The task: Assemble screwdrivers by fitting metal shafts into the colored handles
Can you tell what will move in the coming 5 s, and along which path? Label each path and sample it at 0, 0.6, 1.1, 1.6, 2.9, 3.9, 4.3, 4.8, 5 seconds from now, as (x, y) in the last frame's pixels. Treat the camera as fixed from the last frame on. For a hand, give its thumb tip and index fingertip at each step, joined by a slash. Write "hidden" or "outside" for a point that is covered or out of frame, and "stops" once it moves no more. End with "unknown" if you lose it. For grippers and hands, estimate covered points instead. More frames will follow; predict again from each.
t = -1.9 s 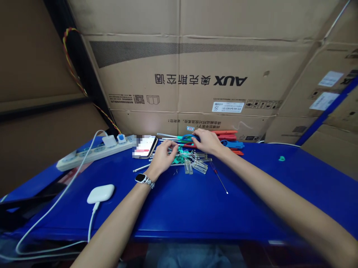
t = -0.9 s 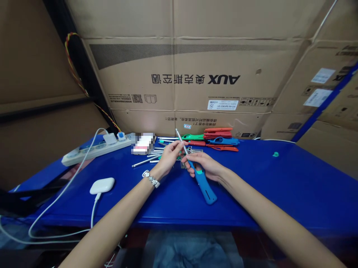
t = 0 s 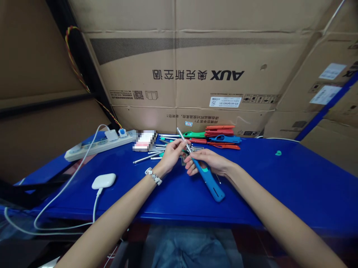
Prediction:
blue long-neck lighter handle with metal shaft: (204, 172) (203, 173) (201, 168) (197, 173) (203, 172) (208, 163) (202, 159) (191, 148) (193, 149)
small green collar: hidden hidden (189, 149) (188, 152) (180, 128) (183, 133) (175, 135) (161, 138) (161, 138)
left hand: (188, 141)/(190, 144) (186, 139)/(189, 143) (184, 137)/(187, 141) (185, 137)/(188, 142) (180, 123)/(185, 127) (186, 134)/(185, 131) (193, 137)/(192, 137) (189, 138)/(188, 137) (190, 141)/(188, 134)
right hand: (187, 154)/(186, 162) (186, 148)/(185, 158) (186, 152)/(186, 159) (185, 153)/(184, 159) (187, 148)/(187, 156) (197, 140)/(196, 146) (197, 146)/(190, 137) (186, 155)/(186, 141) (187, 154)/(188, 148)

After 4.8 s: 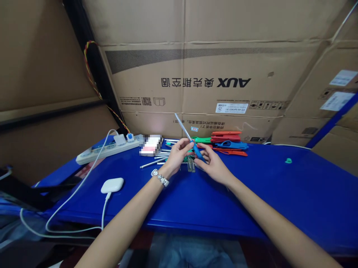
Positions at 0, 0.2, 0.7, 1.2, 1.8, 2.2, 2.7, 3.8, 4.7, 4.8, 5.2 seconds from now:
blue long-neck lighter handle with metal shaft: (198, 154) (200, 155) (199, 157) (199, 157) (199, 158) (196, 152) (199, 157) (195, 173) stops
small screwdriver with translucent purple handle: (225, 184) (225, 184) (225, 184) (225, 184) (225, 184) (225, 184) hidden (219, 173) (207, 155) (208, 156) (211, 156)
left hand: (196, 145)/(195, 143) (197, 147)/(195, 140) (198, 156)/(196, 142) (199, 155)/(195, 144) (197, 154)/(196, 148) (194, 149)/(192, 141) (193, 148)/(191, 146) (196, 173)/(197, 171) (205, 179)/(204, 174) stops
right hand: (193, 161)/(193, 146) (194, 160)/(195, 153) (193, 162)/(194, 156) (192, 164)/(194, 156) (195, 162)/(192, 153) (196, 161)/(196, 157) (199, 165)/(201, 160) (214, 170)/(219, 172) (203, 159)/(207, 156) (203, 160)/(207, 157) (202, 157)/(212, 158)

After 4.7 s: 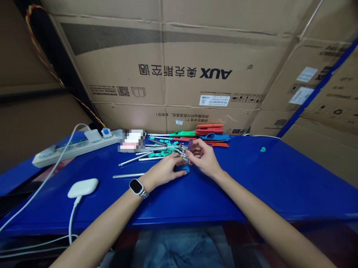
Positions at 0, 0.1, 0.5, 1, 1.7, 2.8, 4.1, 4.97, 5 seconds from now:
left hand: (189, 173)/(188, 167) (189, 172)/(188, 166) (188, 172)/(188, 167) (188, 158)/(188, 153) (199, 143)/(196, 142) (195, 142)/(192, 142) stops

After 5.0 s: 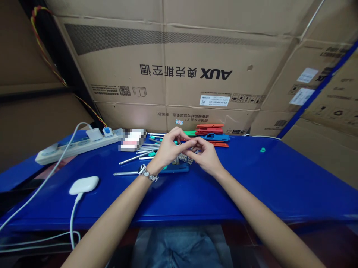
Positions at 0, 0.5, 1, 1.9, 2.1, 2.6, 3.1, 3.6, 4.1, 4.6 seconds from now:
blue long-neck lighter handle with metal shaft: (172, 169) (172, 169) (172, 169) (172, 169) (172, 169) (172, 169) (175, 167) (181, 157) (190, 177) (189, 181)
small screwdriver with translucent purple handle: (189, 149) (189, 149) (189, 149) (202, 161) (202, 165) (202, 170) (203, 174) (204, 180) stops
left hand: (195, 142)/(190, 143) (195, 143)/(190, 143) (195, 142)/(189, 141) (187, 166)/(187, 166) (185, 166)/(186, 167) (184, 166)/(186, 167) (185, 160)/(185, 161) (185, 144)/(183, 145) (185, 154)/(184, 153) (184, 156)/(184, 154)
right hand: (184, 150)/(188, 148) (184, 151)/(189, 149) (183, 151)/(187, 147) (194, 152)/(200, 154) (192, 160)/(199, 160) (192, 161)/(194, 158) (185, 170)/(187, 162) (196, 147)/(196, 145) (189, 149)/(188, 152) (187, 151)/(186, 155)

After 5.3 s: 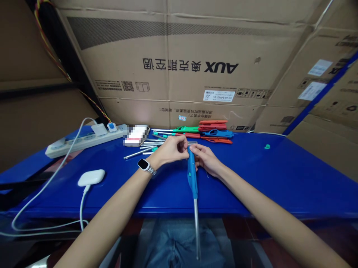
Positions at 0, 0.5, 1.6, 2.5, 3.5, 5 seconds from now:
blue long-neck lighter handle with metal shaft: (192, 176) (190, 173) (190, 170) (190, 170) (193, 142) (178, 136)
left hand: (186, 154)/(186, 150) (187, 147)/(187, 148) (190, 143)/(188, 147) (189, 144)/(187, 148) (185, 143)/(184, 139) (175, 132)/(172, 137)
right hand: (189, 148)/(188, 151) (189, 146)/(188, 149) (192, 143)/(190, 146) (191, 144)/(190, 147) (209, 142)/(211, 142) (180, 138)/(183, 140)

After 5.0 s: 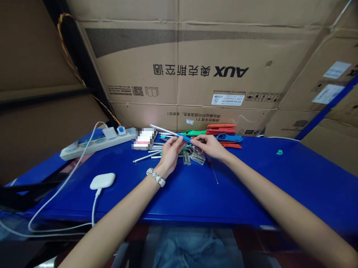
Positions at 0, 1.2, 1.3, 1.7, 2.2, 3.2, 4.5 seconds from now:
blue long-neck lighter handle with metal shaft: (187, 140) (191, 146) (180, 151) (157, 151) (152, 150) hidden (224, 149)
blue handle shell half: hidden (186, 134) (185, 133) (188, 135) (185, 137) (189, 136) (224, 148)
left hand: (185, 137)/(181, 141) (177, 134)/(177, 139) (171, 131)/(173, 133) (184, 142)/(184, 141) (182, 145)/(180, 146) unknown
right hand: (189, 142)/(192, 145) (189, 133)/(193, 142) (189, 134)/(194, 142) (191, 135)/(194, 144) (188, 136)/(190, 145) (195, 139)/(191, 143) (227, 153)/(223, 145)

